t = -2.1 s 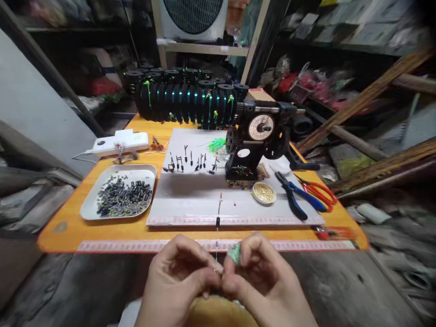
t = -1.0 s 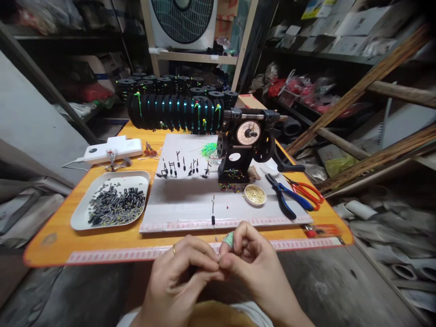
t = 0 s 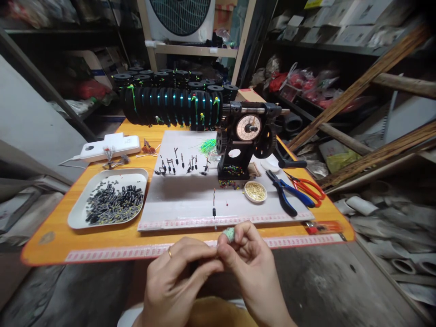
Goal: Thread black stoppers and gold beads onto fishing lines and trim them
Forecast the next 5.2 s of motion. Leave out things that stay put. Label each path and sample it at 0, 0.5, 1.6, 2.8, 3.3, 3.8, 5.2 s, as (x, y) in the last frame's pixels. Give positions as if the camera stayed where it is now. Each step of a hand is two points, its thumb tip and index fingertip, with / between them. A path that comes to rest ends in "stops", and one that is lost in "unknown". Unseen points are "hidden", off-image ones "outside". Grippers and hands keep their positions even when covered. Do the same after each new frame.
fishing line with black stoppers and gold bead: (215, 223) (211, 219) (241, 221) (207, 217) (202, 211) (204, 214) (206, 216)
left hand: (216, 263)/(218, 258) (210, 247)/(213, 263) (258, 245)/(274, 223) (211, 242)/(222, 257) (209, 231)/(218, 241) (214, 233)/(228, 235) (217, 237)/(221, 239)
right hand: (220, 243)/(239, 247) (236, 236)/(234, 246) (271, 249)/(293, 257) (250, 250)/(236, 249) (247, 241)/(258, 237) (239, 249)/(227, 250) (226, 238)/(220, 242)

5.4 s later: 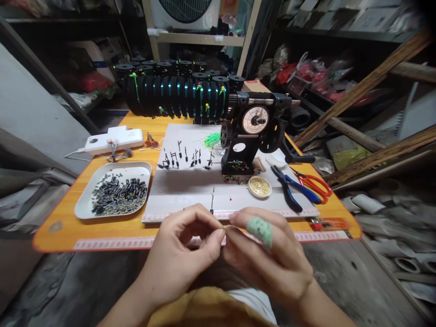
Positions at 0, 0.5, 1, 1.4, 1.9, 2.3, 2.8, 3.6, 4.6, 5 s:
fishing line with black stoppers and gold bead: (212, 212) (206, 210) (215, 210) (212, 211) (211, 211) (206, 213) (209, 210) (216, 213) (212, 206) (213, 195)
left hand: (223, 232)/(221, 240) (216, 233)/(230, 232) (222, 227)/(214, 229) (217, 224)/(214, 229) (216, 229)/(216, 234) (210, 233)/(210, 244) (213, 240)/(223, 242) (221, 244)/(220, 253) (216, 230)/(213, 234) (202, 227)/(215, 221)
right hand: (232, 237)/(225, 242) (233, 231)/(230, 238) (224, 227)/(215, 227) (233, 230)/(221, 223) (229, 236)/(221, 233) (234, 236)/(231, 242) (233, 235)/(232, 246) (221, 240)/(220, 247) (231, 233)/(223, 235) (229, 220)/(228, 228)

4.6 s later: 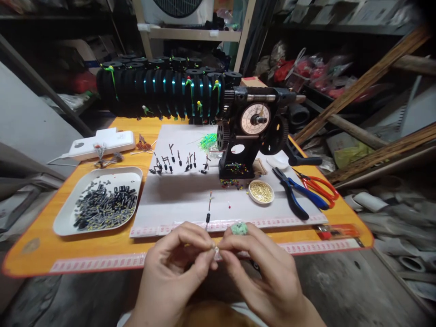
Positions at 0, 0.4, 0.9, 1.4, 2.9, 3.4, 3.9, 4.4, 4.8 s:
fishing line with black stoppers and gold bead: (208, 219) (209, 205) (208, 200) (209, 199) (211, 200) (212, 200) (217, 204) (222, 203) (215, 209)
left hand: (212, 248)/(208, 255) (197, 241)/(211, 236) (200, 225)/(206, 228) (190, 224)/(195, 230) (189, 221)/(198, 229) (191, 223)/(197, 228) (217, 236)/(223, 242) (220, 230)/(225, 239) (210, 241)/(223, 244)
right hand: (230, 251)/(220, 255) (227, 234)/(227, 244) (228, 225)/(225, 232) (216, 228)/(214, 234) (231, 229)/(227, 232) (231, 227)/(229, 235) (235, 235)/(233, 239) (240, 231)/(236, 234) (236, 239)/(234, 246)

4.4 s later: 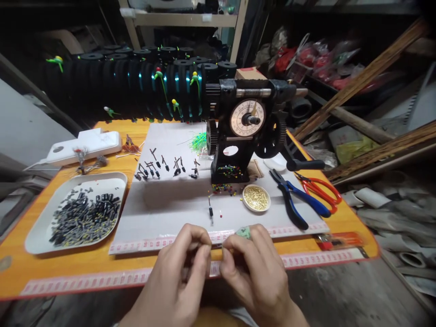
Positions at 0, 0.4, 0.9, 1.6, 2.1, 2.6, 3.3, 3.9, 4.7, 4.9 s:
red-handled scissors: (320, 189) (320, 189) (320, 189) (320, 189) (320, 189) (320, 189) (320, 189) (320, 189) outside outside
fishing line with black stoppers and gold bead: (211, 214) (202, 222) (203, 209) (204, 208) (203, 209) (202, 234) (220, 275) (210, 264) (215, 274) (207, 282)
left hand: (207, 247)/(212, 258) (196, 260)/(209, 266) (176, 236)/(183, 241) (175, 239)/(179, 243) (174, 236)/(180, 243) (204, 283)/(202, 294) outside (242, 302)/(230, 289) (226, 297)/(236, 314) (217, 312)/(232, 325)
right hand: (231, 246)/(226, 251) (225, 257)/(222, 266) (223, 240)/(220, 247) (221, 242)/(219, 245) (223, 241)/(220, 246) (229, 281)/(223, 284) outside outside outside outside

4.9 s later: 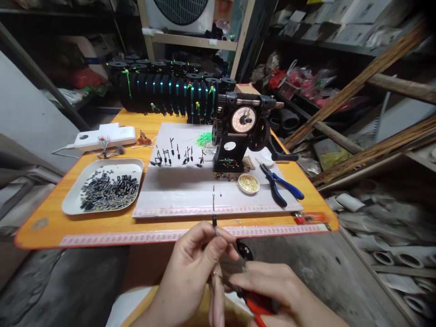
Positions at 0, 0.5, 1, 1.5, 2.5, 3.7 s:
red-handled scissors: (253, 302) (250, 295) (299, 180) stops
fishing line with black stoppers and gold bead: (215, 221) (213, 220) (210, 217) (214, 222) (213, 203) (194, 182)
left hand: (221, 234)/(230, 243) (220, 232)/(227, 242) (216, 229)/(228, 245) (226, 254)/(224, 261) (209, 252)/(217, 269) (199, 182)/(208, 182)
right hand: outside/(220, 293) outside/(219, 287) (296, 174)/(293, 172) (215, 204)/(201, 201) (211, 189)/(205, 205) (236, 186)/(233, 200)

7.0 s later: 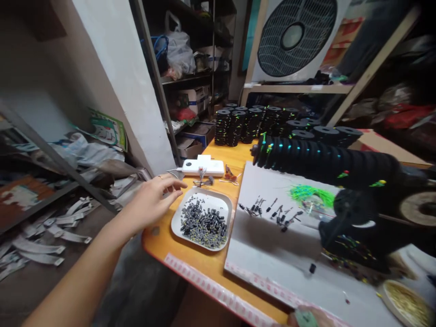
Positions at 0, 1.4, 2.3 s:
left hand: (182, 191)/(186, 190) outside outside

